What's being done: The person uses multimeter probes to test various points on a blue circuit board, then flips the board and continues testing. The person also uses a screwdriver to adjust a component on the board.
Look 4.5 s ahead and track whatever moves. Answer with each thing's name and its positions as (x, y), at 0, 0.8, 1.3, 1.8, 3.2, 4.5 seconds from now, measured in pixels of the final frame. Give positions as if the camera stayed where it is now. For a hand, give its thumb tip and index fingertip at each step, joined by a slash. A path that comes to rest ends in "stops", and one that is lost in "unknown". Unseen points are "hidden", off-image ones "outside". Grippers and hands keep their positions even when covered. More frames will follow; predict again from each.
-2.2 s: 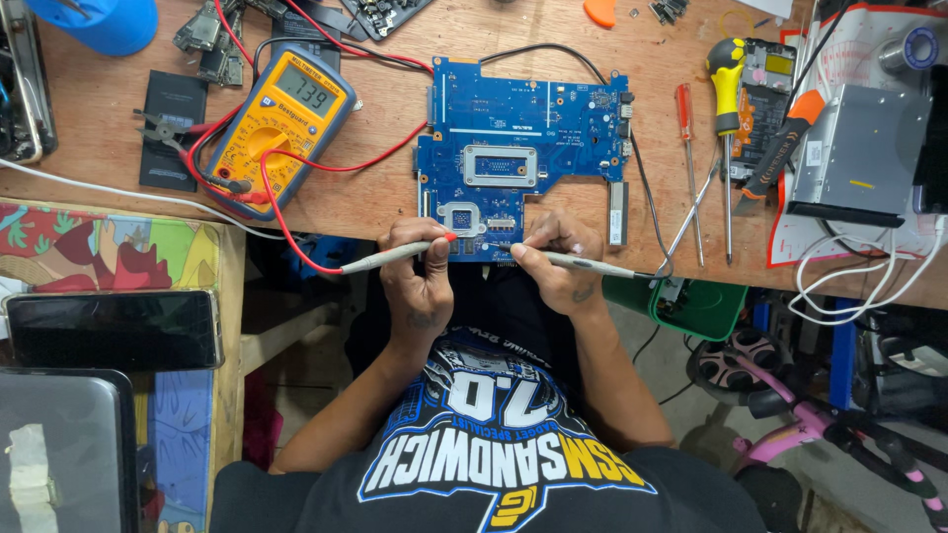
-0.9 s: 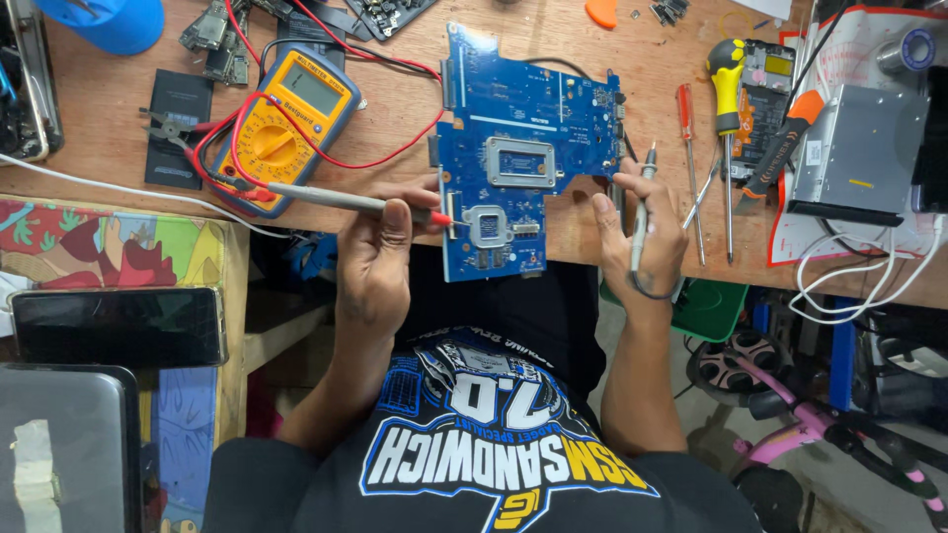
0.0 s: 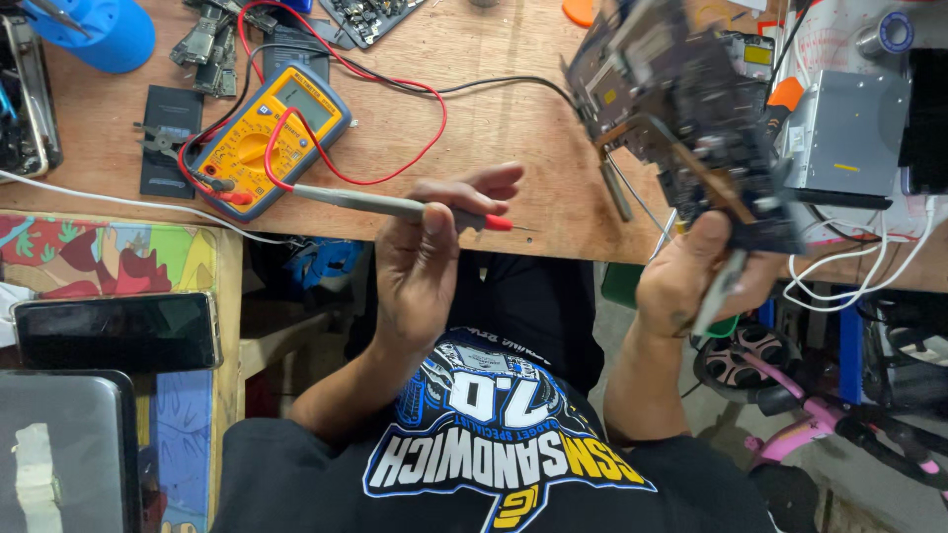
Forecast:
blue circuit board: (678, 116) (568, 109) (582, 125) (535, 203) (504, 141) (505, 147)
grey probe with red lead: (400, 207) (365, 175) (322, 180) (377, 132) (393, 205) (366, 231)
grey probe with black lead: (718, 293) (675, 217) (699, 205) (675, 176) (651, 198) (621, 219)
left hand: (432, 214)/(486, 211) (391, 167)/(420, 166) (359, 166)/(386, 170) (396, 146)/(436, 170) (438, 205)/(441, 201) (441, 213)/(437, 204)
right hand: (716, 214)/(746, 198) (654, 168)/(663, 140) (677, 154)/(677, 126) (631, 153)/(627, 141) (602, 186)/(632, 156) (620, 217)/(598, 170)

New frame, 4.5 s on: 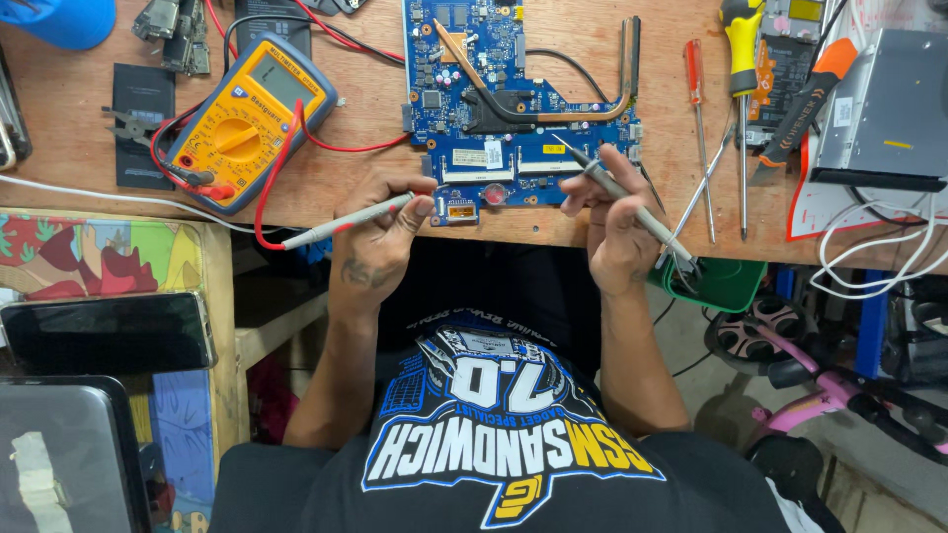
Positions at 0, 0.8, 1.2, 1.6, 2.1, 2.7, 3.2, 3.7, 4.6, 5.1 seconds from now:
grey probe with red lead: (353, 219) (353, 224) (357, 230) (362, 229) stops
grey probe with black lead: (630, 203) (549, 200) (535, 186) (526, 191) (523, 191) (524, 192) (529, 190) (525, 191) (535, 191) (542, 199)
left hand: (434, 198)/(430, 187) (419, 209)/(406, 195) (421, 209)/(408, 195) (423, 209)/(409, 197) (423, 208)/(410, 198) (425, 208)/(412, 201) stops
right hand: (629, 201)/(605, 148) (485, 194)/(493, 180) (471, 179)/(483, 178) (463, 184)/(477, 183) (462, 184)/(476, 185) (463, 185)/(477, 184) (468, 182)/(480, 181) (465, 183)/(479, 184) (473, 183)/(487, 184) (483, 189)/(497, 191)

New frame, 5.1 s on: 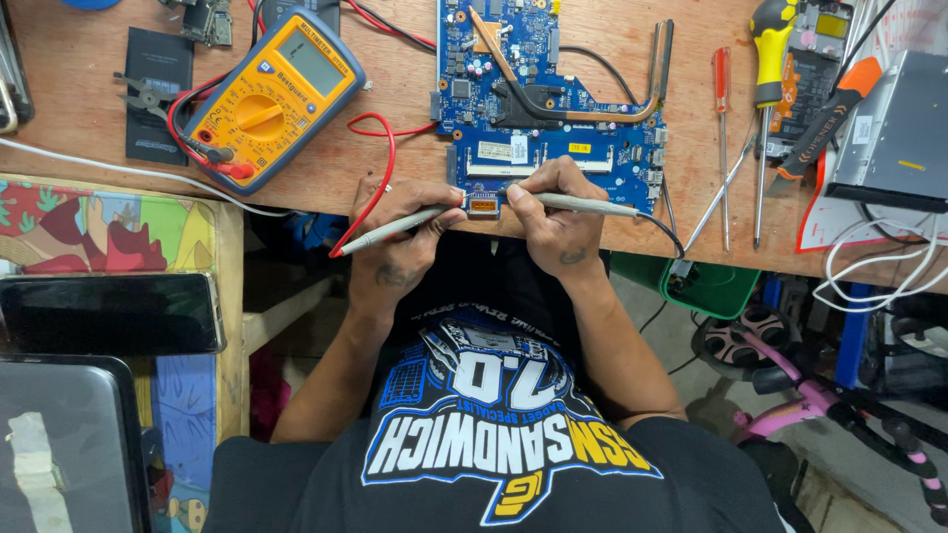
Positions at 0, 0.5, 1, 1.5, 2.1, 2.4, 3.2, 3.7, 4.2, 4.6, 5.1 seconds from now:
grey probe with red lead: (398, 225) (399, 226) (397, 226) (397, 225) (397, 224) (394, 225) (396, 224) (396, 225) (394, 225) (375, 214) (381, 203)
left hand: (467, 209)/(452, 198) (467, 208)/(452, 197) (467, 209)/(452, 198) (464, 208)/(452, 198) (464, 208)/(452, 198) (462, 206)/(450, 195) (464, 206)/(452, 193) (466, 206)/(451, 193) (465, 206)/(451, 193) (441, 186)/(427, 177) (452, 177)/(442, 172)

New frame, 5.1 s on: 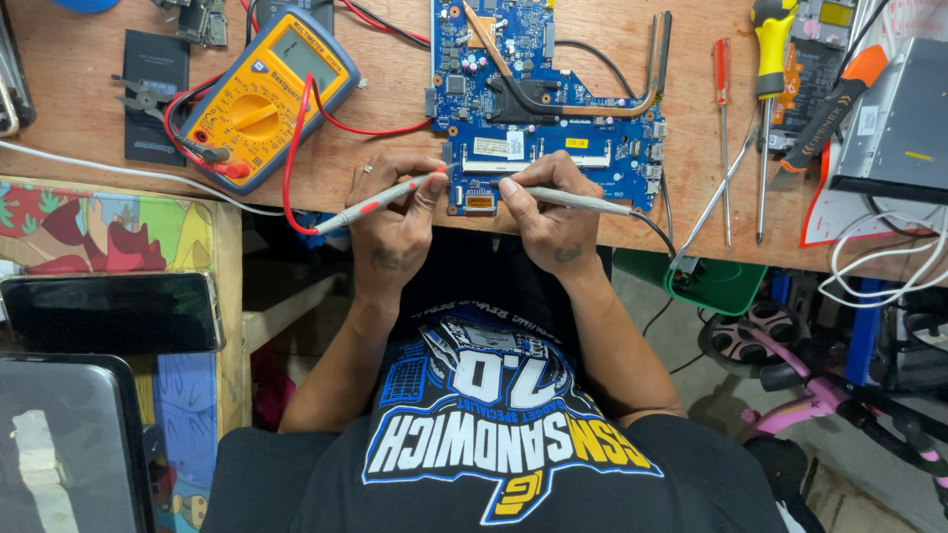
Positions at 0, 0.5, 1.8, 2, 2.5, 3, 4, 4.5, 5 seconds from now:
grey probe with red lead: (378, 201) (366, 207) (351, 71) (360, 72) (365, 75) (366, 82) (375, 107) (381, 114) (380, 112)
grey probe with black lead: (572, 198) (573, 198) (573, 200) (572, 199) (584, 169) (556, 166) (549, 167) stops
left hand: (448, 174)/(438, 169) (433, 180)/(426, 182) (411, 53)/(421, 66) (417, 60)/(421, 77) (415, 61)/(418, 80) (419, 67)/(420, 87) (426, 78)/(426, 96) stops
right hand: (506, 181)/(521, 183) (508, 180)/(523, 182) (508, 181)/(523, 183) (508, 181)/(522, 183) (525, 143)/(541, 144) (505, 137)/(517, 137) stops

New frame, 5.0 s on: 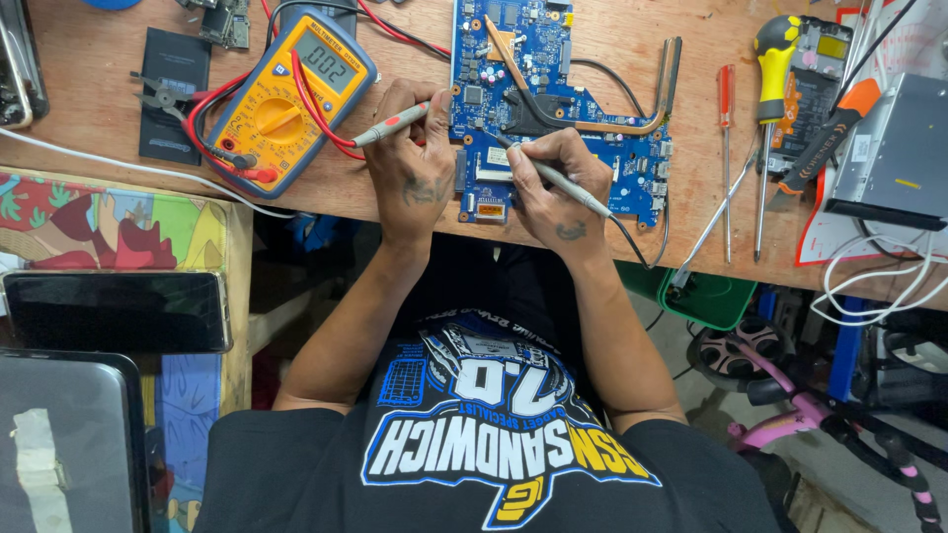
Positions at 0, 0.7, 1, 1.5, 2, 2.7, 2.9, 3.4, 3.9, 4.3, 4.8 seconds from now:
grey probe with black lead: (560, 181) (558, 182) (557, 182) (559, 183) (559, 183) (545, 187) (541, 189) (550, 186) (549, 186) (549, 187) (506, 209)
right hand: (514, 149)/(528, 152) (512, 148)/(526, 149) (513, 149)/(526, 152) (514, 149)/(525, 152) (517, 149)/(528, 152) (503, 157)/(518, 155) (501, 158)/(517, 156) (508, 150)/(524, 150) (508, 151)/(524, 152) (510, 151)/(525, 151) (478, 174)/(482, 160)

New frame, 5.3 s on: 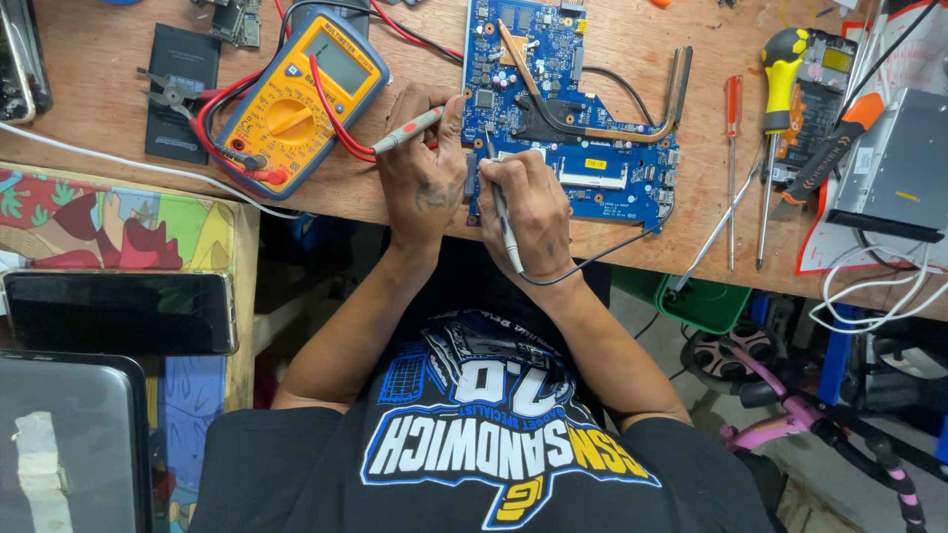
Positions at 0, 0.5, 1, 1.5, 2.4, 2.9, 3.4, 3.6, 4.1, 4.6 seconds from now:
grey probe with red lead: (412, 127) (412, 127) (414, 128) (413, 127) (413, 126) (492, 403) (441, 507) (482, 484) (403, 138) (387, 130)
grey probe with black lead: (504, 215) (557, 192) (610, 104) (602, 115) (601, 114) (604, 108) (599, 109) (598, 101) (602, 106) (598, 111)
left hand: (459, 97)/(456, 113) (463, 97)/(461, 113) (463, 99)/(462, 113) (467, 98)/(462, 114) (466, 100)/(464, 117) (605, 413)/(642, 412) outside (590, 524)/(655, 517) (456, 102)/(467, 86) (440, 103)/(444, 91)
right hand: (481, 176)/(488, 165) (514, 157)/(527, 143) (550, 99)/(560, 104) (543, 106)/(548, 115) (543, 104)/(542, 113) (544, 102)/(544, 110) (539, 100)/(542, 108) (538, 100)/(544, 111) (543, 92)/(547, 96) (540, 98)/(541, 98)

